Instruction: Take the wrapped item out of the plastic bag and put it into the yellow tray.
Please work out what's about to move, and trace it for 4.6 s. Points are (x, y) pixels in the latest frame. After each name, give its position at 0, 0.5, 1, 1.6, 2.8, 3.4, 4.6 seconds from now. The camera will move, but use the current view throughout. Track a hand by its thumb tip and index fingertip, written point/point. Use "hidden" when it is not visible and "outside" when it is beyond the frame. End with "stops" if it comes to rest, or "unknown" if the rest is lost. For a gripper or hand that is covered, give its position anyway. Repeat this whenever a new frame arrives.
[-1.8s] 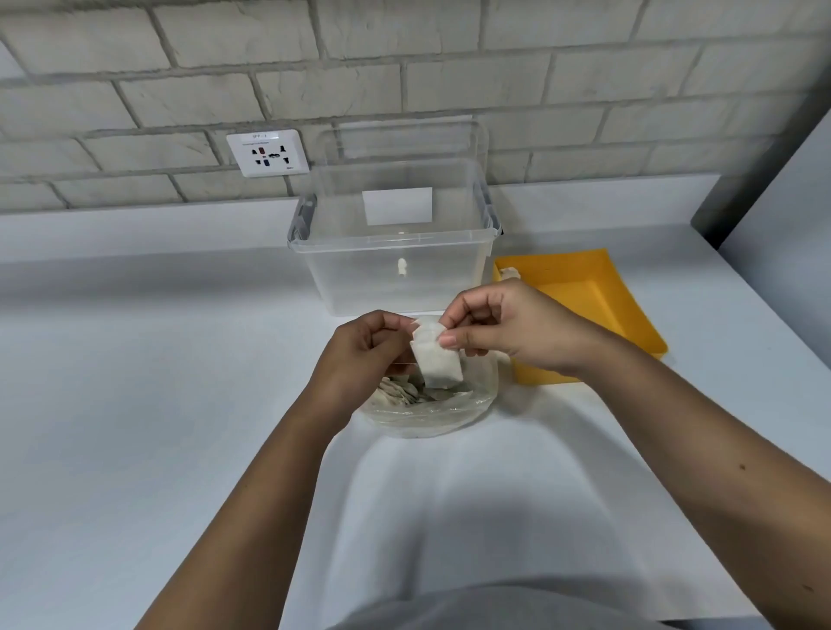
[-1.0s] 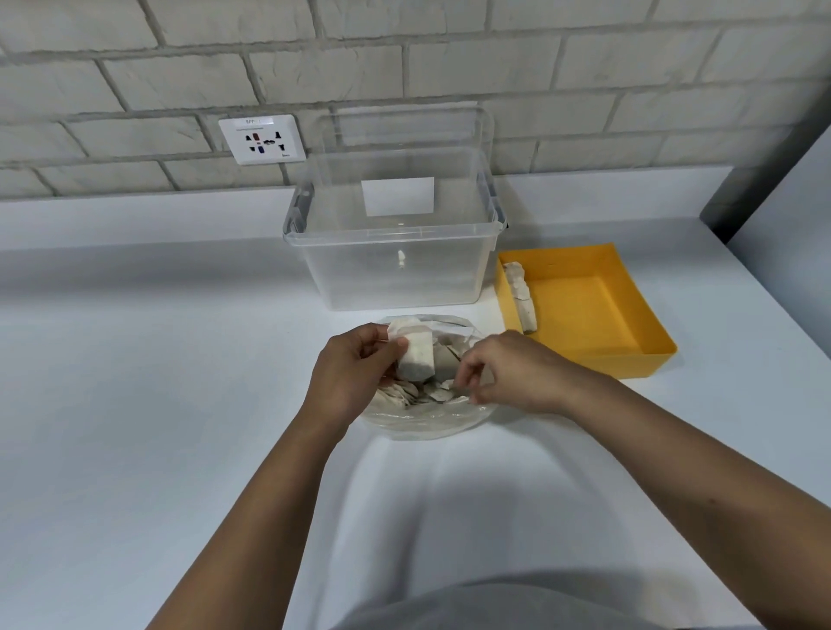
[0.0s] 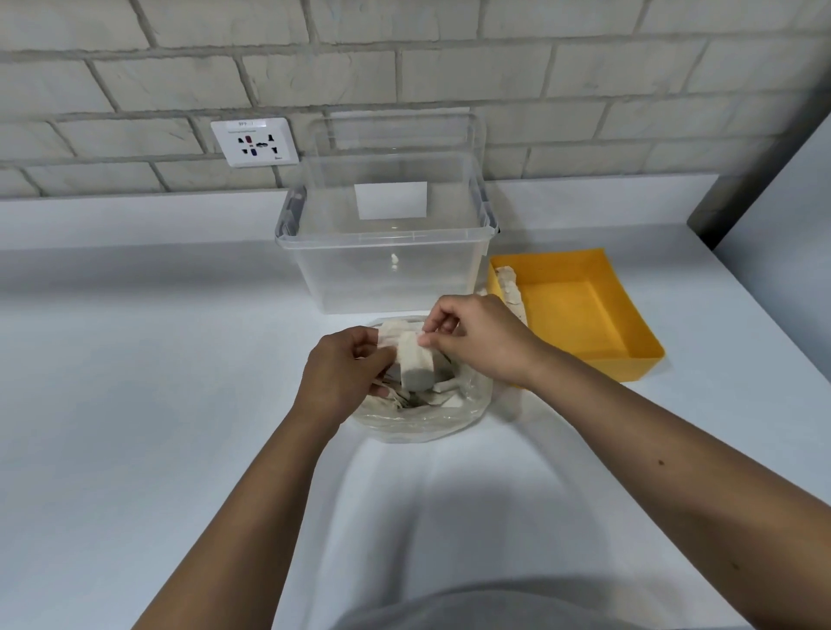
white tea bag: (392, 346) (392, 353) (400, 361) (399, 347) (400, 335) (391, 351) (395, 352)
white tea bag: hidden (429, 383) (425, 357) (406, 351) hidden hidden hidden
left hand: (387, 352)/(391, 347) (378, 350)/(384, 344) (394, 342)/(398, 349) (397, 340)/(403, 344) (395, 334)/(410, 338) (384, 350)/(388, 345) (396, 347)/(398, 359)
right hand: (419, 340)/(428, 337) (457, 371)/(425, 362) (412, 343)/(407, 340) (410, 340)/(413, 314) (411, 340)/(420, 331) (443, 384)/(440, 365) (407, 346)/(418, 340)

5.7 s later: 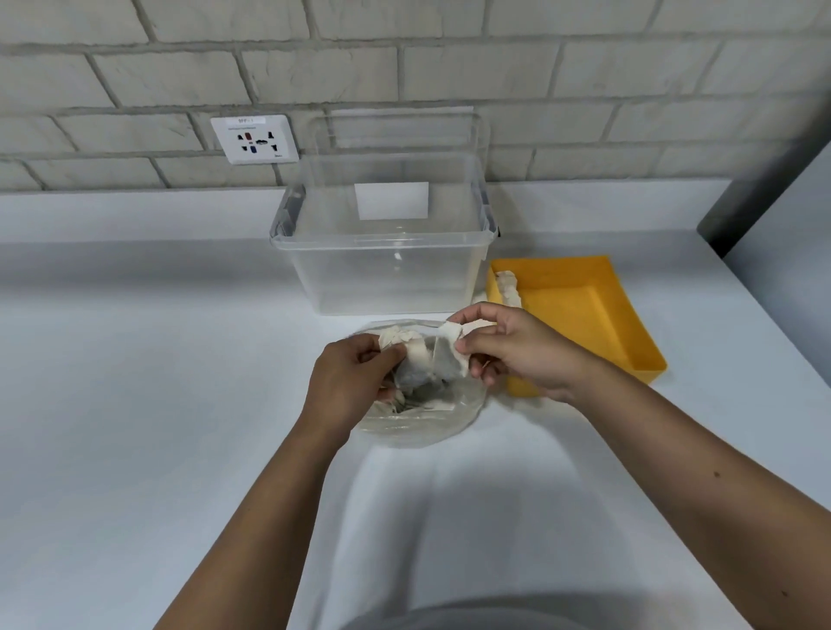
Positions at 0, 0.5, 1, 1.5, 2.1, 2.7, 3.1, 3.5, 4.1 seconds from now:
white tea bag: (408, 359) (468, 338) (474, 340) (479, 337) (488, 334) (476, 335) (479, 337) (483, 342) (489, 342)
white tea bag: hidden hidden hidden hidden (505, 331) (553, 294) (519, 339) (516, 335) hidden
white tea bag: (449, 351) (544, 309) (516, 332) (524, 325) hidden hidden hidden hidden hidden
left hand: (399, 347)/(399, 360) (463, 328)/(463, 340) (470, 329)/(470, 339) (476, 328)/(474, 330) (485, 323)/(488, 330) (469, 322)/(469, 331) (473, 323)/(471, 337) (477, 329)/(478, 340) (485, 331)/(486, 337)
right hand: (455, 346)/(448, 328) (550, 312)/(555, 299) (520, 332)/(527, 323) (512, 296)/(524, 304) (509, 318)/(511, 318) (564, 285)/(563, 287) (526, 332)/(531, 330) (515, 352)/(524, 333) (505, 316)/(510, 308)

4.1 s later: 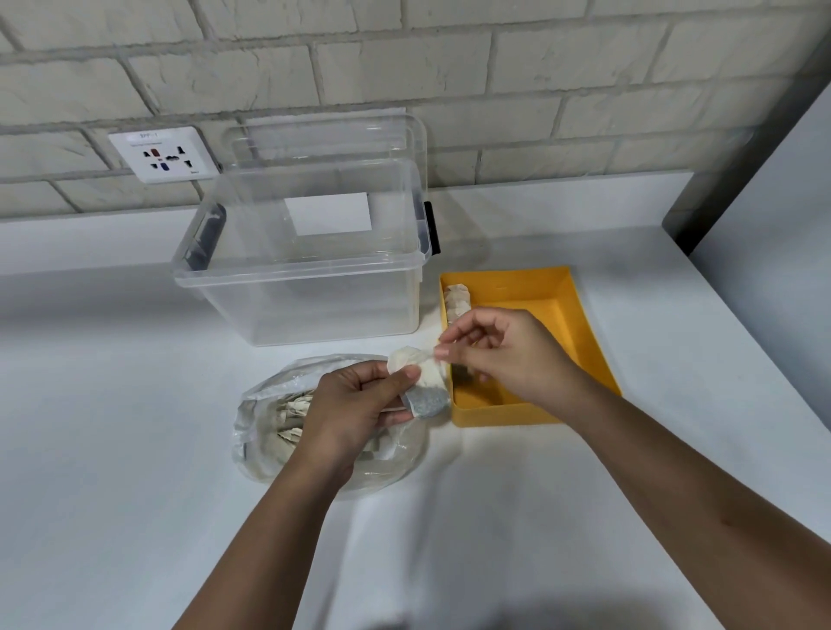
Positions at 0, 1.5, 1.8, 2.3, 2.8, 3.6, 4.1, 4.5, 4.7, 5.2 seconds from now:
white tea bag: (419, 382) (431, 379) (447, 393) (441, 387) (443, 378) (424, 371) (428, 366) (434, 375) (423, 376) (428, 390)
white tea bag: hidden hidden hidden hidden (454, 378) (476, 354) (463, 386) (453, 381) (483, 357) (466, 380)
white tea bag: (426, 378) (480, 356) (467, 362) (466, 363) hidden hidden hidden hidden hidden hidden
left hand: (414, 370)/(417, 377) (426, 377)/(425, 385) (442, 385)/(443, 389) (435, 382)/(436, 384) (433, 365)/(444, 376) (416, 364)/(417, 390) (418, 359)/(428, 372) (428, 363)/(433, 375) (412, 363)/(412, 380) (415, 371)/(407, 398)
right hand: (435, 353)/(442, 341) (484, 356)/(491, 349) (472, 366)/(478, 356) (464, 331)/(475, 333) (460, 359)/(461, 355) (487, 340)/(485, 339) (463, 364)/(459, 358) (454, 360)/(455, 354) (489, 338)/(490, 336) (474, 369)/(476, 361)

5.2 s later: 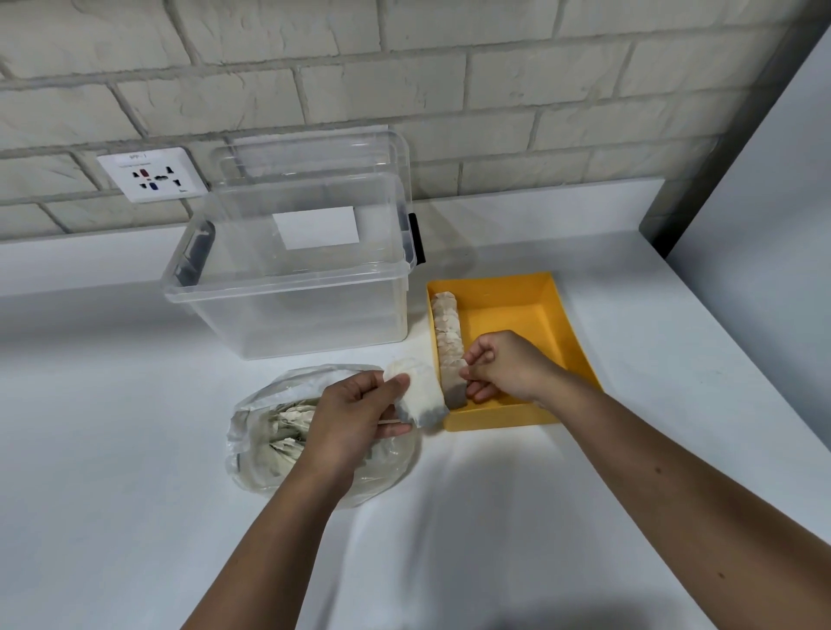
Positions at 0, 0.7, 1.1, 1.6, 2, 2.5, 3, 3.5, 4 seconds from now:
white tea bag: (417, 395) (416, 373) (403, 377) (408, 380) (454, 350) (460, 391) (460, 395) hidden hidden
white tea bag: hidden (443, 380) (465, 387) (455, 389) (458, 392) hidden hidden hidden hidden
left hand: (404, 377)/(397, 404) (416, 365)/(419, 379) (396, 362)/(399, 382) (401, 373)/(405, 378) (450, 336)/(453, 344) (439, 368)/(433, 373) (440, 371)/(432, 381) (336, 357)/(338, 361) (288, 430)/(302, 415)
right hand: (462, 373)/(464, 366) (448, 367)/(454, 364) (471, 388)/(471, 376) (454, 382)/(470, 370) (458, 351)/(468, 343) (465, 395)/(473, 396) (457, 389)/(466, 379) (417, 367)/(425, 352) (357, 408)/(352, 397)

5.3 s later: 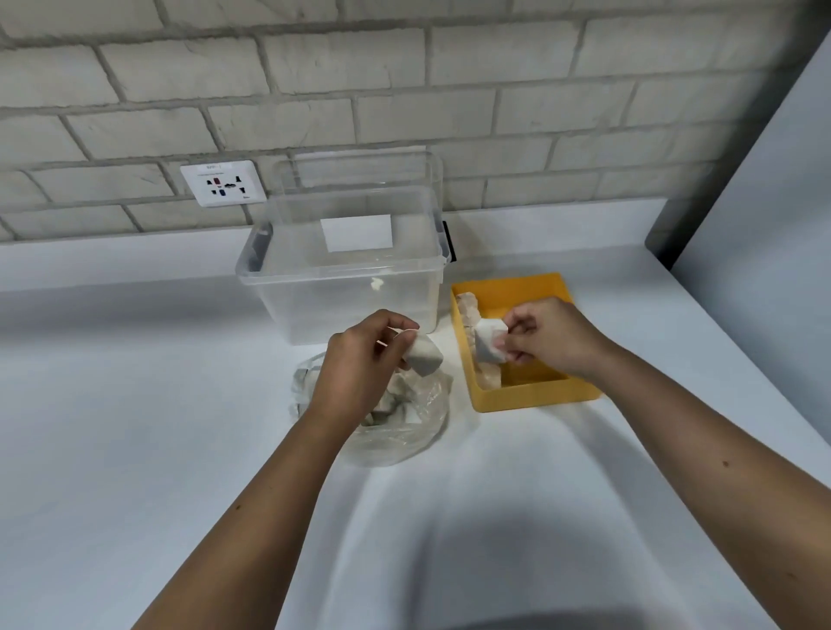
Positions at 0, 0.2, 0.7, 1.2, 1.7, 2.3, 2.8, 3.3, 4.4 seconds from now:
white tea bag: (490, 340) (497, 365) (490, 372) stops
white tea bag: (422, 353) (446, 355) (454, 344) (467, 342) (510, 303) (490, 308) (487, 307) stops
left hand: (408, 332)/(413, 332) (436, 335)/(443, 332) (443, 337)/(449, 322) (458, 334)/(463, 323) (463, 317)/(456, 312) (468, 326)/(462, 321) (419, 312)/(422, 304) (350, 383)/(355, 379) (320, 361)/(316, 359)
right hand: (497, 341)/(503, 341) (497, 370)/(502, 364) (491, 380)/(499, 375) (488, 360)/(489, 336) (515, 301)/(519, 308) (493, 301)/(498, 305) (461, 305)/(469, 298) (373, 406)/(373, 403) (361, 403)/(368, 393)

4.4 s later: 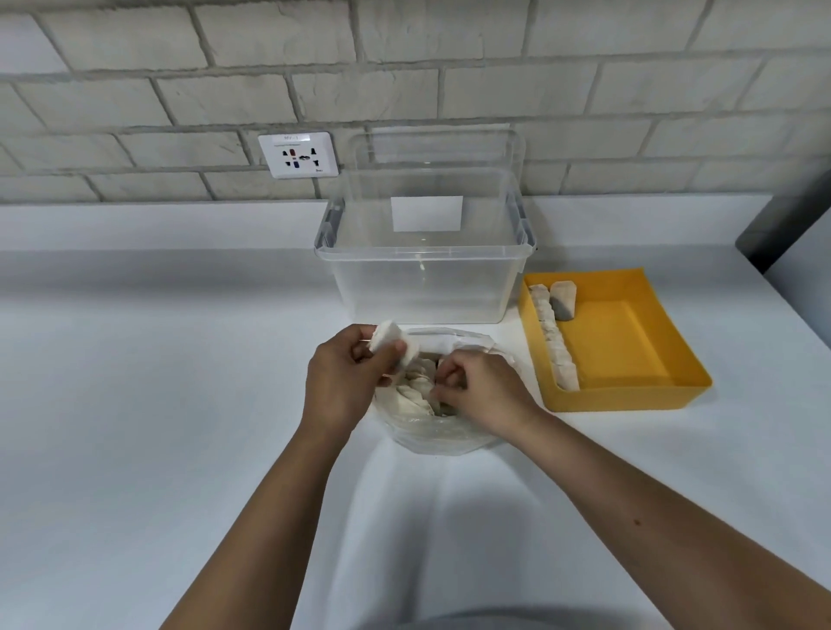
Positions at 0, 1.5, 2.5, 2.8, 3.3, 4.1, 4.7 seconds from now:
white tea bag: (391, 344) (452, 390) (456, 365) (473, 358) (460, 367) (468, 354) (460, 365)
white tea bag: hidden hidden (418, 372) (432, 377) (448, 374) (472, 359) (455, 367)
white tea bag: hidden hidden hidden hidden hidden (423, 372) (444, 368)
left hand: (398, 346)/(394, 342) (433, 348)/(437, 348) (409, 376)/(413, 371) (417, 363)/(417, 363) (439, 347)/(435, 319) (419, 393)/(413, 383) (444, 352)/(439, 343)
right hand: (431, 390)/(438, 381) (458, 378)/(467, 374) (464, 356)/(464, 354) (477, 342)/(478, 345) (460, 351)/(458, 346) (476, 341)/(479, 345) (465, 354)/(462, 356)

